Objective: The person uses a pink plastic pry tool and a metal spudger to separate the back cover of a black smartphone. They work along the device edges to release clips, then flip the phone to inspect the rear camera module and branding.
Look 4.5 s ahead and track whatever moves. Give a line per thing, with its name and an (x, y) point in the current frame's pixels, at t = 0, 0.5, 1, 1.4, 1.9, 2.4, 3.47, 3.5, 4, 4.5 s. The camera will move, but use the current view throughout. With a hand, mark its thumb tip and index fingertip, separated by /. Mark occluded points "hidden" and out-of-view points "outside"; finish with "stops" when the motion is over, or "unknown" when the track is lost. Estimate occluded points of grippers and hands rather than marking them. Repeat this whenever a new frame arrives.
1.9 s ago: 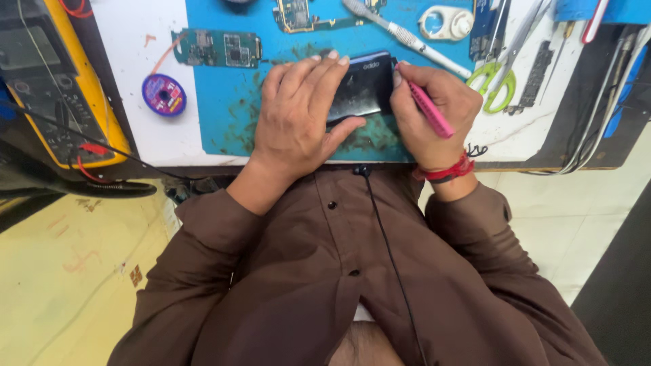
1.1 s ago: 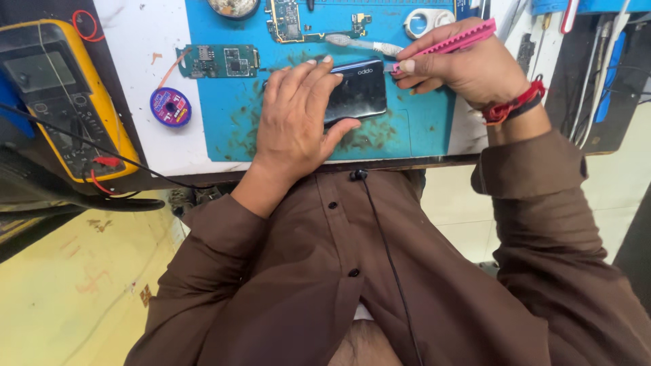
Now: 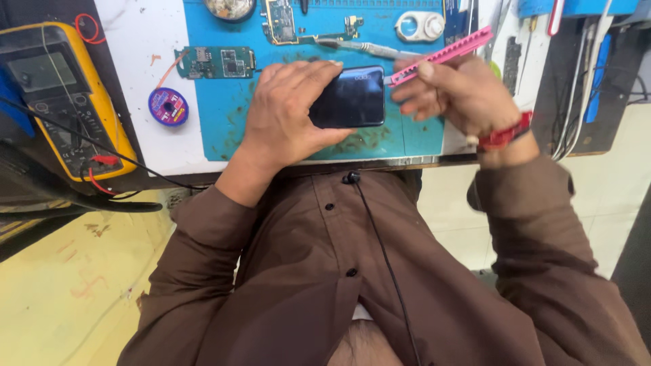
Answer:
black smartphone: (328, 98) (324, 98) (329, 107) (331, 106) (332, 97) (339, 83) (318, 88) (319, 88) (317, 99) (310, 80)
pink pry tool: (439, 58) (394, 88) (393, 101) (396, 104) (394, 116) (396, 104) (359, 105) (357, 106) (356, 108) hidden
left hand: (348, 132)/(337, 66) (343, 135)/(340, 68) (343, 139)/(342, 76) (345, 140)/(345, 76) (345, 131)/(342, 67) (356, 112)/(340, 50) (342, 108)/(333, 95) (341, 108)/(333, 95) (335, 110)/(319, 98) (314, 87)/(297, 78)
right hand: (417, 75)/(401, 77) (369, 140)/(406, 85) (372, 144)/(413, 105) (374, 143)/(418, 104) (372, 133)/(419, 112) (384, 114)/(427, 101) (379, 115)/(361, 88) (376, 115)/(359, 88) (368, 105)/(367, 97) (329, 89)/(334, 85)

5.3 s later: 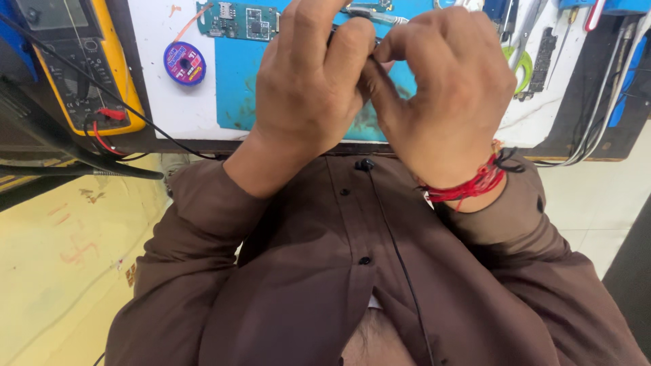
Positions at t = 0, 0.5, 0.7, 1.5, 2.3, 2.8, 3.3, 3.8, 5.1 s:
black smartphone: (351, 43) (347, 46) (353, 51) (347, 58) (355, 61) (351, 61) (345, 51) (342, 54) (362, 65)
left hand: (356, 57)/(357, 34) (377, 58)/(337, 17) (373, 52)/(353, 23) (349, 66)/(363, 43) (366, 64)/(374, 49) (366, 63)/(361, 50) (354, 58)/(356, 48) (354, 61)/(351, 48) (388, 84)/(350, 0)
right hand: (381, 70)/(396, 61) (381, 58)/(403, 58) (387, 62)/(407, 61) (376, 77)/(391, 69) (371, 73)/(404, 81) (359, 79)/(401, 72) (359, 75)/(387, 81) (359, 74)/(393, 67) (400, 47)/(387, 68)

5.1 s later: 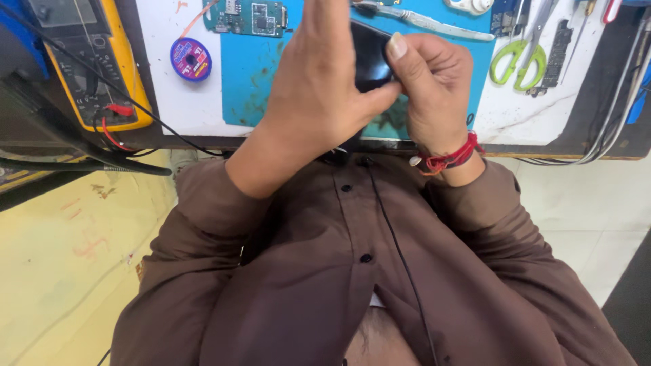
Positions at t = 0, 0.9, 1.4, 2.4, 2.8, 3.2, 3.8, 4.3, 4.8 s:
black smartphone: (364, 63) (366, 144) (361, 147) (359, 141) (364, 146) (366, 146) (370, 148) (384, 138) (377, 129)
left hand: (390, 82)/outside (364, 78)/(374, 82) (354, 116)/(360, 104) (367, 79)/(360, 96) (372, 85)/(367, 99) (383, 85)/(377, 96) (386, 80)/(378, 90) (386, 87)/(393, 78) (373, 66)/(401, 74)
right hand: (403, 44)/(390, 66) (415, 75)/(396, 103) (366, 151)/(367, 130) (352, 147)/(363, 129) (395, 112)/(388, 110) (394, 114)/(396, 117) (393, 109)/(393, 114) (434, 78)/(427, 121) (457, 79)/(422, 99)

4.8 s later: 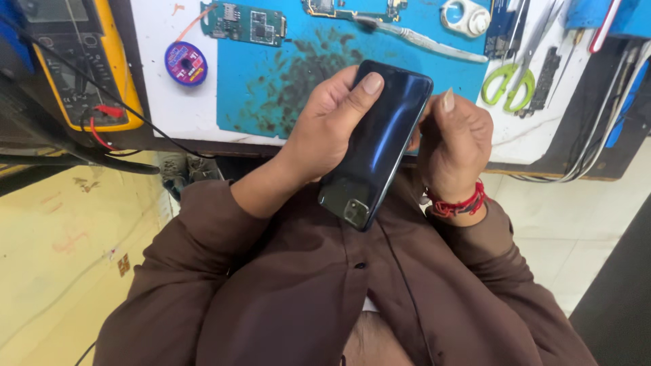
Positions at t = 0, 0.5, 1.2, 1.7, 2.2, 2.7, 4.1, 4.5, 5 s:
black smartphone: (374, 144) (356, 157) (322, 87) (324, 82) (323, 82) (324, 83) (349, 75) (315, 69) (296, 56)
left hand: (372, 84)/(399, 92) (370, 83)/(398, 109) (350, 116)/(365, 101) (354, 112)/(362, 103) (353, 111)/(364, 99) (357, 111)/(364, 98) (346, 98)/(340, 49) (310, 52)/(333, 14) (224, 28)/(339, 16)
right hand: (452, 99)/(417, 116) (399, 133)/(421, 94) (369, 127)/(395, 120) (372, 126)/(394, 124) (375, 121)/(394, 117) (376, 119)/(396, 116) (379, 100)/(387, 81) (390, 97)/(369, 103) (302, 168)/(344, 59)

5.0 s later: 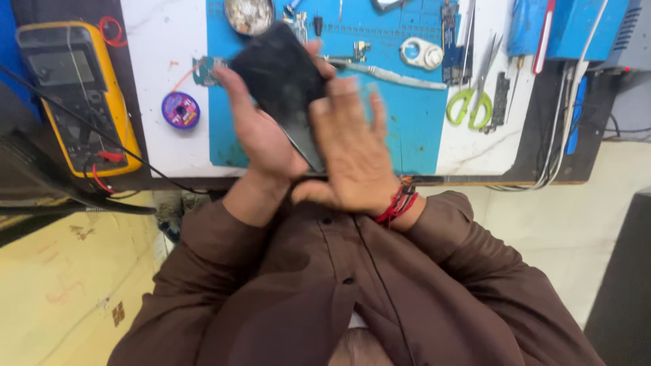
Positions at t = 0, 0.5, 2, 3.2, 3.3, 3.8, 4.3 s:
black smartphone: (285, 94) (341, 157) (342, 115) (342, 119) (343, 120) stops
metal tweezers: (468, 39) hidden (468, 109) (453, 198) (451, 203) (471, 148) (473, 186)
left hand: (223, 74)/(319, 60) (292, 111)/(380, 128) (347, 142)/(351, 114) (347, 147)/(357, 123) (345, 149)/(358, 124) (346, 149)/(360, 124) (355, 147)/(361, 124)

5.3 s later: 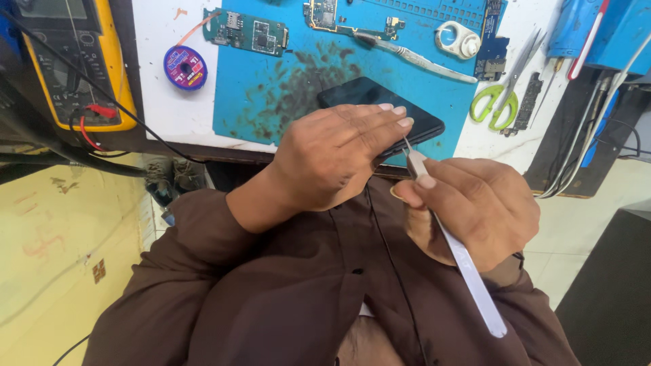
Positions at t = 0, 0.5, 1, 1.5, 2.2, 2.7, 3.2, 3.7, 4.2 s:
black smartphone: (382, 114) (381, 114) (383, 111) (383, 114) (391, 125) (397, 110) (373, 120) (375, 115) (427, 246)
metal tweezers: (456, 244) (531, 273) (515, 205) (461, 240) (535, 200) (545, 279) (547, 35) (522, 24) (522, 24)
left hand: (371, 147)/(400, 123) (378, 146)/(403, 120) (384, 145)/(404, 117) (374, 144)/(404, 121) (395, 157)/(414, 138) (419, 156)/(446, 130) (376, 154)/(385, 124) (362, 155)/(388, 131) (382, 297)/(429, 296)
right hand: (408, 175)/(430, 177) (467, 222)/(478, 209) (456, 178)/(484, 169) (406, 175)/(431, 175) (479, 176)/(494, 165) (578, 312)/(552, 280) (516, 58)/(522, 73) (440, 163)/(445, 116) (505, 274)/(515, 267)

